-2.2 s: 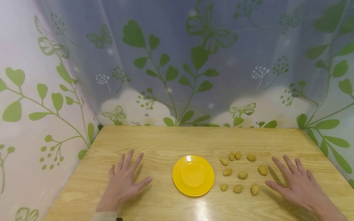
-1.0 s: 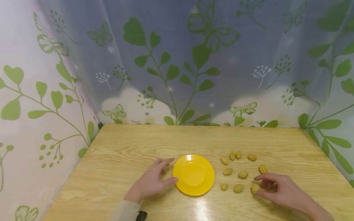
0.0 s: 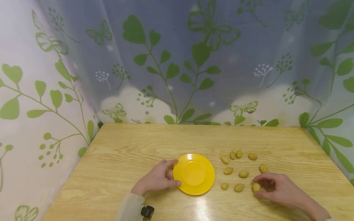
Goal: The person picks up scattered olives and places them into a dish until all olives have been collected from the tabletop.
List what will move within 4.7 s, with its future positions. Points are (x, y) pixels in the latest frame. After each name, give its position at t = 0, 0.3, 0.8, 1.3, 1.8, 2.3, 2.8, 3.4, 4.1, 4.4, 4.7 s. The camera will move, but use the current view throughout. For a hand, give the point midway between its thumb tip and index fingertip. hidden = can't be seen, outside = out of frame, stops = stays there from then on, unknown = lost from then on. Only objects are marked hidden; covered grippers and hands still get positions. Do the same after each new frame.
yellow-green olive: (256, 188) (255, 184) (247, 177) (230, 174) (215, 173) (206, 174) (199, 176) (197, 179) stops
right hand: (250, 183) (251, 180) (242, 175) (227, 172) (213, 172) (204, 172) (198, 174) (196, 177) (199, 175) (204, 174) (211, 173)

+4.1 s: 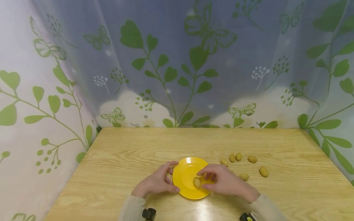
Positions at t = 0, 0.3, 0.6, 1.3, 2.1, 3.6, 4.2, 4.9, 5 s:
yellow-green olive: (239, 191) (239, 191) (239, 191) (239, 191) (239, 191) (240, 192) (240, 187) (231, 183) (228, 182)
right hand: (199, 178) (204, 177) (210, 176) (228, 178) (238, 184) (239, 187) (238, 184) (229, 181) (226, 180)

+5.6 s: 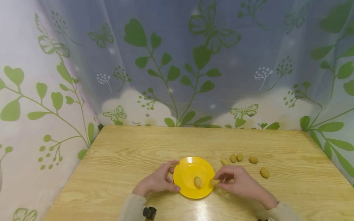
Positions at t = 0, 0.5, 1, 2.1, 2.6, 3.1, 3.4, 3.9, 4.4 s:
yellow-green olive: (215, 182) (208, 183) (205, 184) stops
right hand: (213, 180) (207, 180) (204, 181) (212, 175) (226, 170) (243, 169) (252, 167) (259, 167) (260, 167)

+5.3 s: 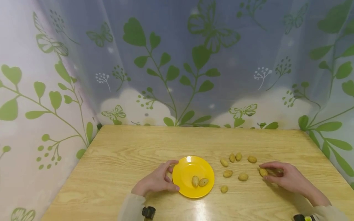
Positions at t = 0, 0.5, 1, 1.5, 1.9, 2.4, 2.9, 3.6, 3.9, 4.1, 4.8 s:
yellow-green olive: (263, 173) (263, 172) (263, 172) (261, 171) (256, 171) (250, 173) (242, 171) (233, 172) (228, 173) (226, 173) (214, 175)
right hand: (257, 169) (257, 169) (257, 168) (255, 167) (251, 168) (246, 169) (238, 168) (229, 170) (225, 170) (222, 170) (212, 172)

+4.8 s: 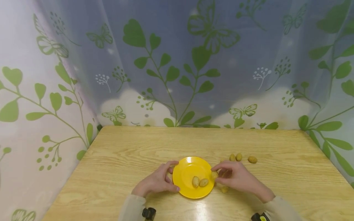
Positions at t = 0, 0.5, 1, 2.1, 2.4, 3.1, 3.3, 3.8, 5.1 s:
yellow-green olive: (215, 175) (209, 176) (207, 174) (199, 175) stops
right hand: (212, 173) (207, 174) (204, 172) (210, 169) (218, 168) (227, 169) (231, 168) (240, 171) (240, 174)

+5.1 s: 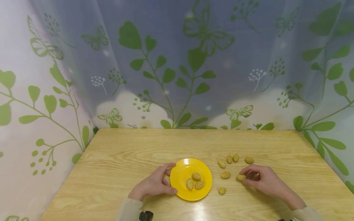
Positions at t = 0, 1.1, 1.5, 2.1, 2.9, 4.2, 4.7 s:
yellow-green olive: (241, 177) (236, 173) (233, 171) (225, 168) (215, 169) (202, 171) (201, 171)
right hand: (238, 174) (233, 170) (229, 169) (223, 167) (213, 167) (201, 169) (199, 169)

